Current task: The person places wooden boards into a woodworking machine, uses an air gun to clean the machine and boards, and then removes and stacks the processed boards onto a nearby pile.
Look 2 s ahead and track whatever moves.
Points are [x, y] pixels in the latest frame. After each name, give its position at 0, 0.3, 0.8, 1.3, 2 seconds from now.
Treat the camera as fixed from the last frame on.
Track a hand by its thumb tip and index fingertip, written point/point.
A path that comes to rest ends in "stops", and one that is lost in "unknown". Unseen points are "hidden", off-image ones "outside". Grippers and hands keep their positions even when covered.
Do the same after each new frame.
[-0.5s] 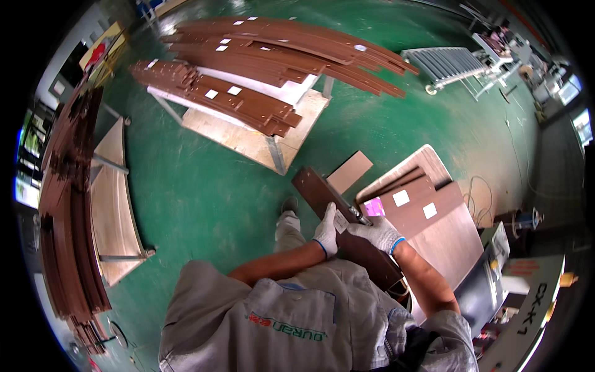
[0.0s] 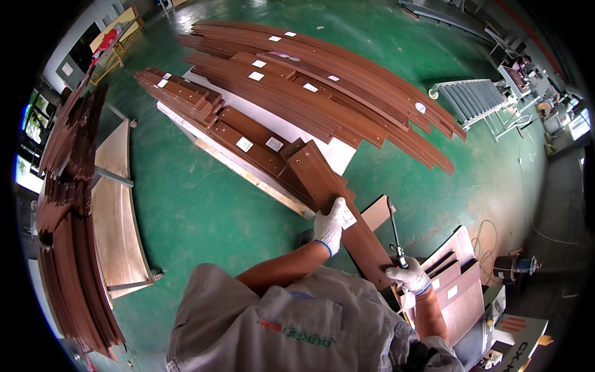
bundle of brown wooden boards: [338, 214] [370, 183] [407, 239] [413, 210] [372, 172]
air gun with long nozzle: [400, 255] [421, 249] [430, 280] [428, 305] [421, 238]
left hand: [341, 198]/[336, 203] [380, 199]/[360, 189] [404, 251]/[397, 232] [413, 224]/[409, 213] [360, 156]/[361, 172]
right hand: [388, 270]/[389, 270] [412, 260]/[410, 265] [422, 287]/[414, 296] [421, 317]/[420, 325] [425, 242]/[407, 245]

